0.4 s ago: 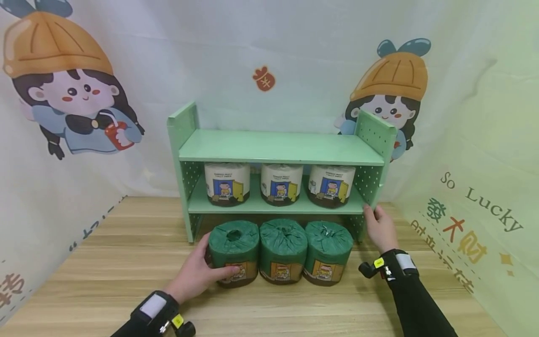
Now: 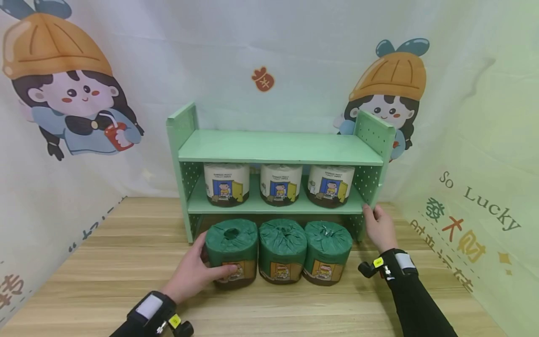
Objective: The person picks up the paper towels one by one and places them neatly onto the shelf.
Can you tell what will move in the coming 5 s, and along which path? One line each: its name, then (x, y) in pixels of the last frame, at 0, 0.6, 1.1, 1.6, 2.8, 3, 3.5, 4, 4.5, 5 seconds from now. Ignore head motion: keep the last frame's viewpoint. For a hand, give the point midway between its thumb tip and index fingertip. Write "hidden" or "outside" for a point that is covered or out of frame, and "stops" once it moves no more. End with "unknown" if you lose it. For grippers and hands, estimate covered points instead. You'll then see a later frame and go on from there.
green wrapped paper roll: (232, 253) (226, 245) (223, 232) (221, 177) (221, 135) (221, 133) (220, 126) stops
left hand: (224, 239) (217, 233) (214, 219) (212, 171) (209, 132) (208, 131) (208, 126) (207, 125) (204, 130) (221, 157)

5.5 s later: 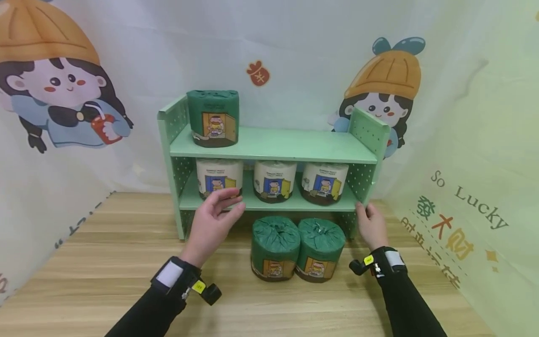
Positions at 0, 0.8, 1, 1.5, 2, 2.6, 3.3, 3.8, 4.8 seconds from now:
green wrapped paper roll: (275, 248) (275, 248) (275, 248) (275, 248) (275, 250) (273, 251) (271, 250) (271, 247) (283, 195)
left hand: (237, 195) (253, 227) (257, 234) (259, 237) (259, 239) (259, 239) (260, 238) (256, 233) (264, 182)

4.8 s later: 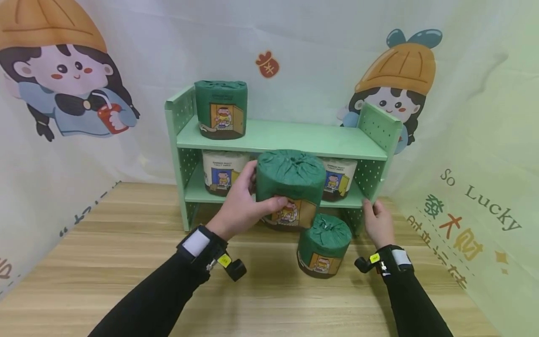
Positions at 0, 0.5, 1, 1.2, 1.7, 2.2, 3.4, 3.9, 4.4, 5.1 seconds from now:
green wrapped paper roll: (290, 190) (290, 154) (286, 137) (286, 134) (285, 127) (282, 119) (280, 114) stops
left hand: (272, 177) (270, 142) (267, 129) (268, 127) (264, 123) (262, 121) (260, 116) (258, 118) (258, 121) (281, 168)

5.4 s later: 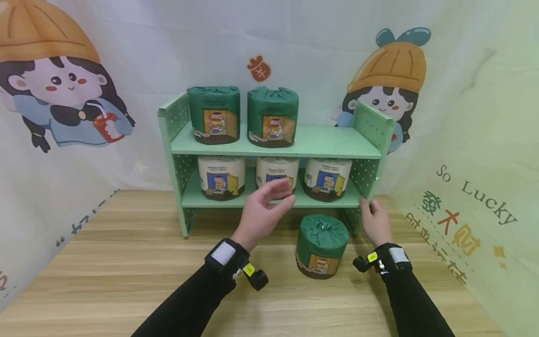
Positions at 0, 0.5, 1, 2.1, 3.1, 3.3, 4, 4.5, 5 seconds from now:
green wrapped paper roll: (322, 246) (322, 246) (322, 246) (320, 250) (323, 249) (324, 246) (331, 227) (338, 199) (344, 164)
left hand: (284, 188) (290, 212) (297, 226) (301, 240) (304, 239) (305, 236) (311, 218) (316, 193) (320, 161)

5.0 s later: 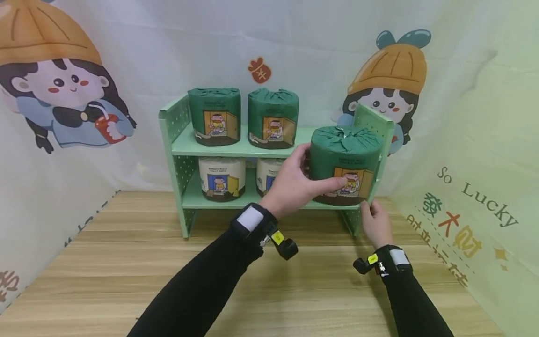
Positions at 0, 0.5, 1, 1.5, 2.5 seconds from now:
green wrapped paper roll: (344, 166) (337, 145) (338, 139) (336, 135) hidden
left hand: (320, 163) (317, 144) (314, 139) (314, 134) unknown

